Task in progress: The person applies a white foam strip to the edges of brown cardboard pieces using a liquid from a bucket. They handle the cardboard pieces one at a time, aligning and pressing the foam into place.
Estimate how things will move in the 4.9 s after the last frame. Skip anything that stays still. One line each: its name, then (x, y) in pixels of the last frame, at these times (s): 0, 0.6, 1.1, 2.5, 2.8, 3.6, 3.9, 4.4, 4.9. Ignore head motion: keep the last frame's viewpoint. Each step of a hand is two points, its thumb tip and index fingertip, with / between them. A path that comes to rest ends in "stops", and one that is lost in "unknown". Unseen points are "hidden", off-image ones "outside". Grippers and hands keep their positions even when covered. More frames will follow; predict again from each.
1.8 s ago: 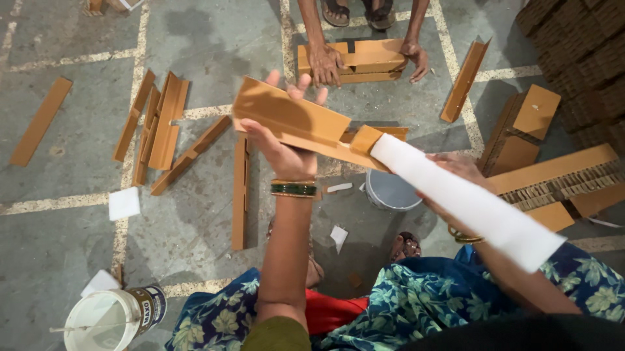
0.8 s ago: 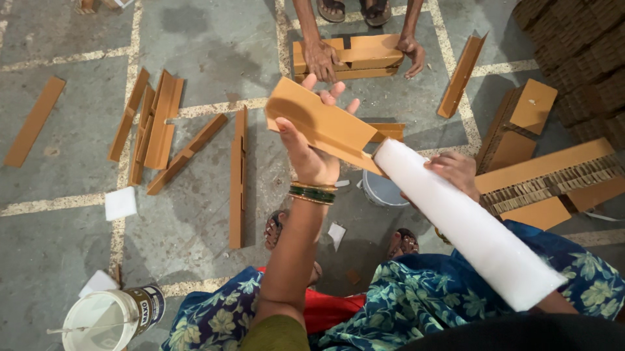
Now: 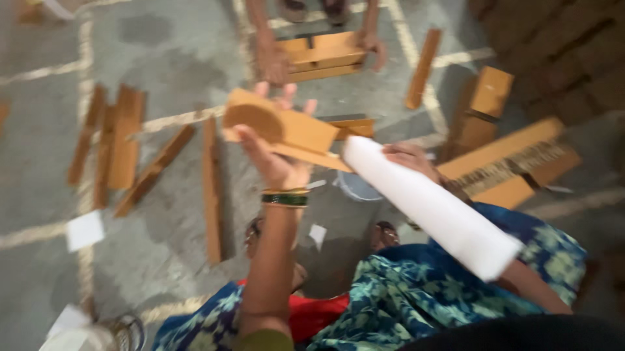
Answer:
notched brown cardboard angle piece: (298, 135) (297, 137) (290, 136) (239, 146) (247, 143) (291, 153) (299, 156) (308, 157) (300, 153)
long white foam strip: (428, 205) (407, 178) (409, 177) (452, 159) (498, 170) (438, 227) (428, 231) (427, 229) (459, 218)
left hand: (237, 133)/(251, 89) (245, 122)/(257, 89) (215, 125)/(243, 91) (88, 166)/(140, 112) (101, 171)/(149, 106) (215, 173)/(248, 105) (239, 174)/(266, 104) (260, 175)/(279, 102) (243, 173)/(258, 97)
right hand: (366, 186)/(381, 154) (357, 178)/(378, 149) (359, 176)/(374, 147) (404, 150)/(422, 128) (417, 150)/(433, 129) (386, 195)/(393, 174) (385, 193)/(393, 172) (389, 183)/(404, 166) (384, 182)/(401, 161)

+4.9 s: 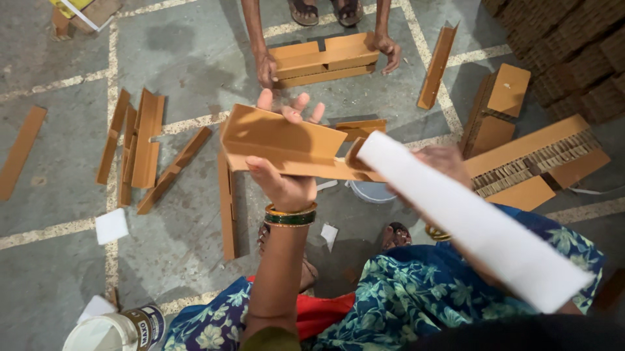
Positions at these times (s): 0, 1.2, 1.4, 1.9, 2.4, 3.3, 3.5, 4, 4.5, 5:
notched brown cardboard angle piece: (305, 148) (261, 155) (262, 154) (270, 154) (297, 166) (321, 206) (318, 203) (308, 203) (311, 204) (251, 197)
long white foam strip: (469, 216) (443, 201) (442, 195) (524, 113) (498, 130) (463, 116) (451, 127) (458, 120) (465, 127) (460, 78)
left hand: (249, 167)/(266, 94) (126, 206)/(153, 117) (130, 203)/(154, 115) (145, 210)/(164, 118) (214, 232)/(233, 128) (280, 296)/(307, 190) (294, 276)/(316, 175) (239, 305)/(264, 191) (286, 274)/(306, 181) (128, 314)/(138, 201)
right hand: (392, 179)/(409, 157) (413, 168)/(422, 146) (412, 163)/(423, 142) (449, 136)/(468, 120) (411, 158)/(422, 142) (405, 150)/(407, 141) (395, 169)/(396, 154) (393, 157)/(400, 146) (388, 169)/(394, 148) (387, 140)/(392, 119)

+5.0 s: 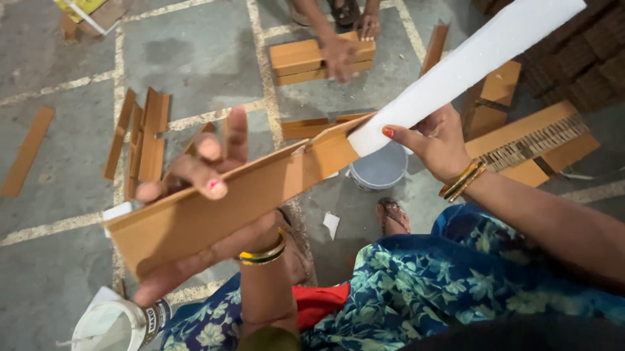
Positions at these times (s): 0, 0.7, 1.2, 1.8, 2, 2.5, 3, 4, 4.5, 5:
notched brown cardboard angle piece: (256, 190) (238, 193) (251, 194) (277, 199) (263, 205) (244, 184) (235, 180) (226, 176) (212, 177) (210, 174)
long white foam strip: (459, 70) (449, 80) (466, 102) (449, 110) (449, 92) (451, 86) (478, 81) (478, 86) (392, 141) (412, 124)
left hand: (139, 306)/(147, 193) (96, 305)/(106, 214) (120, 313)/(132, 212) (195, 305)/(203, 201) (157, 317)/(166, 216) (106, 272)/(121, 187) (98, 268)/(107, 188) (85, 266)/(92, 188) (92, 281)/(73, 186) (90, 293)/(63, 182)
right hand: (388, 134)/(392, 113) (388, 135)/(395, 115) (383, 165)/(388, 134) (365, 175)/(368, 148) (376, 155)/(379, 136) (393, 135)/(404, 117) (415, 127)/(425, 109) (401, 142)/(408, 116) (385, 173)/(397, 155) (390, 163)/(400, 151)

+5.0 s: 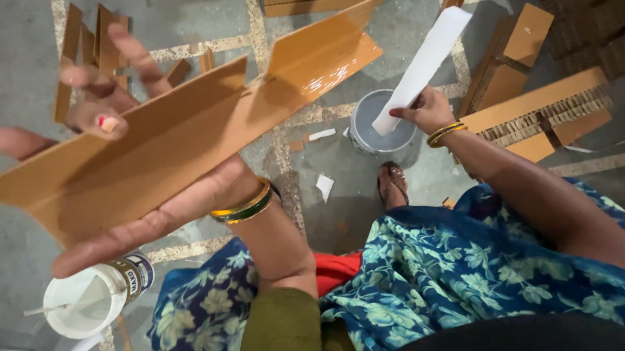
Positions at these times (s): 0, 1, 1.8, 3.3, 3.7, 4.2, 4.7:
notched brown cardboard angle piece: (205, 125) (209, 88) (267, 108) (280, 140) (273, 146) (269, 131) (267, 132)
long white foam strip: (422, 70) (466, 55) outside (403, 8) (406, 3) outside outside
left hand: (69, 272)/outside (111, 172)/(80, 56) (206, 159)/(268, 59) (271, 101)/(243, 41) (220, 122)/(241, 81) (147, 150)/(204, 111) (187, 138)/(209, 101)
right hand: (393, 114)/(404, 101) (448, 75)/(433, 69) (357, 80)/(372, 36) (333, 104)/(337, 63) (329, 101)/(332, 69) (342, 54)/(366, 12) (348, 66)/(364, 30)

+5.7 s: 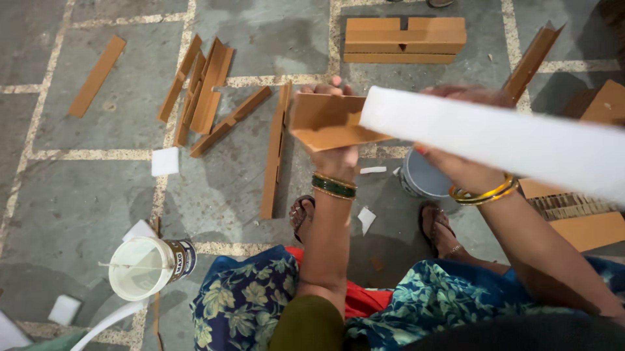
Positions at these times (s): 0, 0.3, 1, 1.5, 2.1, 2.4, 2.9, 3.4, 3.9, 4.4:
notched brown cardboard angle piece: (337, 122) (334, 133) (329, 109) (366, 131) (371, 142) (376, 147) (376, 148) (392, 166) (395, 172) (368, 153)
long white foam strip: (498, 138) (474, 195) (474, 196) (488, 204) (480, 206) (482, 203) (515, 187) (502, 252) (623, 111) (478, 194)
left hand: (300, 98)/(314, 96) (308, 94)/(333, 92) (357, 147)/(341, 51) (377, 171)/(388, 71) (398, 172)/(395, 75) (408, 177)/(398, 68) (386, 175)/(400, 110) (415, 170)/(425, 111) (395, 177)/(416, 94) (365, 139)/(374, 66)
right hand: (422, 144)/(437, 105) (415, 164)/(412, 131) (412, 154)/(417, 124) (421, 160)/(434, 120) (418, 159)/(434, 134) (422, 154)/(445, 128) (475, 149)/(482, 112) (445, 161)/(458, 144) (483, 79)/(506, 39) (414, 162)/(398, 133)

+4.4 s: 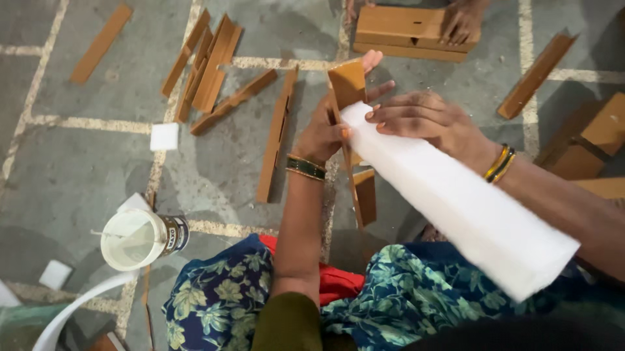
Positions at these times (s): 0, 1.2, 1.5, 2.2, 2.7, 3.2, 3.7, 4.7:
notched brown cardboard angle piece: (352, 146) (362, 122) (371, 113) (366, 104) (353, 105) (354, 109) (363, 116) (378, 125)
long white foam strip: (454, 198) (439, 232) (453, 217) (449, 219) (455, 229) (457, 226) (473, 221) (539, 184)
left hand: (348, 133)/(367, 58) (357, 110)/(368, 43) (379, 115)/(381, 45) (368, 132)/(372, 44) (347, 129)/(351, 38) (340, 125)/(345, 32) (350, 123)/(350, 33) (376, 135)/(369, 43)
right hand: (397, 160)/(382, 129) (415, 182)/(393, 166) (424, 160)/(414, 138) (418, 169)/(414, 151) (416, 179)/(397, 160) (435, 174)/(419, 160) (435, 166)/(428, 153) (458, 175)/(464, 133)

